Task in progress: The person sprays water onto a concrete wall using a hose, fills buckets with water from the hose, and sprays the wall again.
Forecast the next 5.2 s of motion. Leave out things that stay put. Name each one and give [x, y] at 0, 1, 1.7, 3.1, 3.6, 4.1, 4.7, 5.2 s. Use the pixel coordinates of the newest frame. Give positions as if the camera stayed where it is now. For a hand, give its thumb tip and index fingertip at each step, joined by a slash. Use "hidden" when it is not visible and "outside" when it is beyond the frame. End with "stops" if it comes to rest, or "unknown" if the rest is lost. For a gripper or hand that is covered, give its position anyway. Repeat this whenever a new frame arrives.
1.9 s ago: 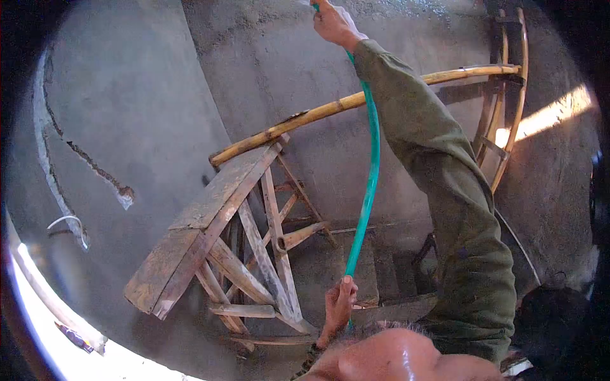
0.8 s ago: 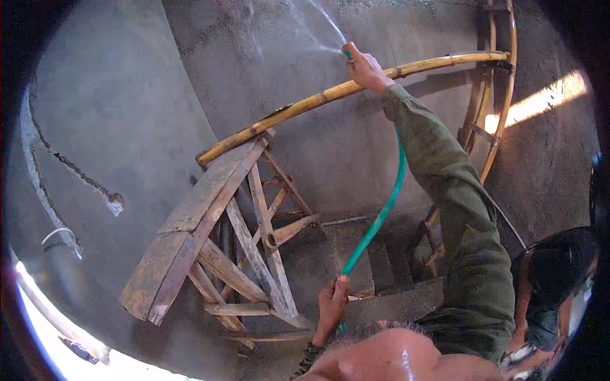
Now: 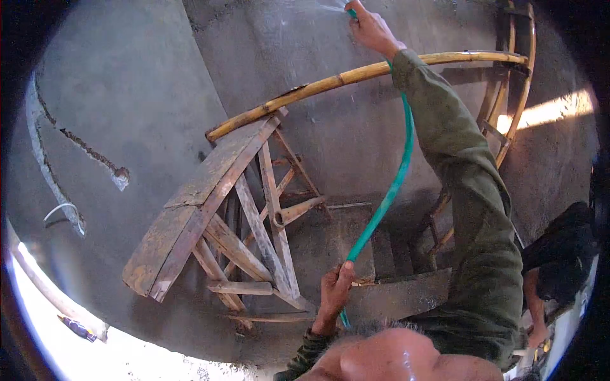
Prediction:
green garden hose: [403, 170] [413, 184] [422, 161] [440, 149] [449, 141] [464, 137] [457, 133] [465, 130]
left hand: [348, 265]/[351, 280] [355, 269]/[356, 283] [366, 256]/[369, 270] [380, 247]/[382, 262] [392, 243]/[395, 257] [407, 235]/[408, 249] [404, 233]/[407, 247] [412, 227]/[415, 241]
right hand: [353, 19]/[349, 8] [357, 43]/[353, 32] [394, 3]/outside [414, 7]/outside [422, 2]/outside outside outside outside

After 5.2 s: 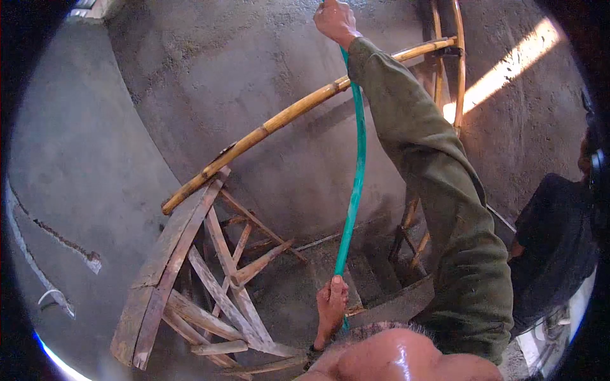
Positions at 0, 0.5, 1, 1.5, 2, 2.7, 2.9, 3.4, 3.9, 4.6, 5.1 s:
green garden hose: [360, 164] [363, 162] [369, 158] [389, 155] [400, 150] [414, 144] [413, 144] [408, 144] [415, 142] [414, 143] [406, 150]
left hand: [335, 278]/[344, 289] [339, 274]/[348, 285] [341, 270]/[351, 281] [353, 264]/[362, 277] [363, 258]/[370, 272] [375, 253]/[381, 267] [374, 253]/[381, 267] [374, 254]/[381, 267] [377, 251]/[385, 264] [376, 251]/[383, 265] [367, 257]/[375, 270]
right hand: [322, 6]/outside [331, 6]/outside [344, 3]/outside [370, 5]/outside outside outside outside outside outside outside [393, 8]/outside

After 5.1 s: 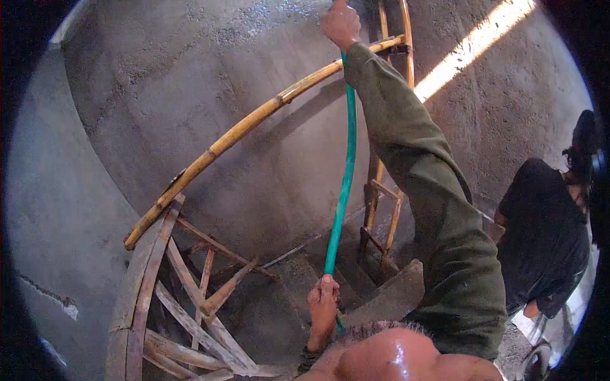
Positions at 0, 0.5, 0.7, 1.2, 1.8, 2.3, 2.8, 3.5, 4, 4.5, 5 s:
green garden hose: [349, 164] [338, 191] [337, 202] [336, 221] [319, 224] [303, 217] [300, 219] [259, 233] [210, 261] [207, 266] [213, 268]
left hand: [325, 277]/[336, 289] [311, 297]/[322, 309] [308, 303]/[319, 314] [306, 319]/[314, 326] [301, 323]/[309, 332] [297, 319]/[307, 327] [294, 320]/[306, 328] [279, 332]/[290, 340] [249, 350]/[262, 354] [247, 351]/[261, 358] [248, 353]/[261, 362]
right hand: [330, 12]/outside [310, 57]/[315, 43] [313, 70]/[317, 57] [300, 98]/[302, 86] [266, 95]/[266, 83] [236, 76]/[234, 64] [228, 78]/[225, 67] [178, 103]/[173, 93] [131, 133]/[125, 123] [128, 142]/[122, 132] [134, 141]/[127, 133]

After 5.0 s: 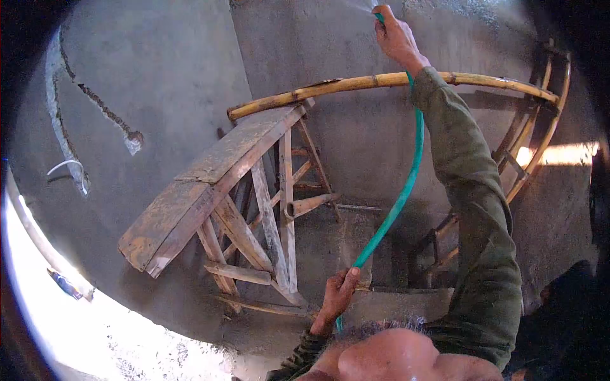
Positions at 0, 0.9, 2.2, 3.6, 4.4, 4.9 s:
green garden hose: [414, 171] [413, 167] [441, 190] [450, 215] [480, 216] [489, 220]
left hand: [354, 270]/[354, 285] [356, 268]/[357, 282] [366, 271]/[364, 282] [380, 280]/[377, 291] [396, 279]/[392, 289] [405, 280]/[400, 289]
right hand: [377, 23]/[376, 11] [372, 8]/outside [401, 63]/[399, 54] [418, 79]/[416, 68] [486, 101]/[486, 93] [490, 94]/[490, 85]

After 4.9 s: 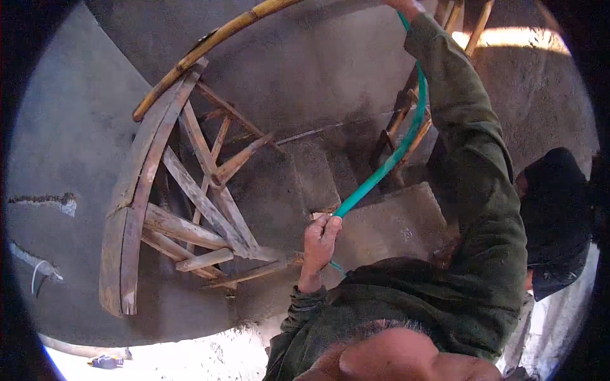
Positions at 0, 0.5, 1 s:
green garden hose: [417, 122] [411, 100] [412, 61]
left hand: [336, 219]/[336, 229] [332, 212]/[335, 222] [334, 190]/[339, 204]

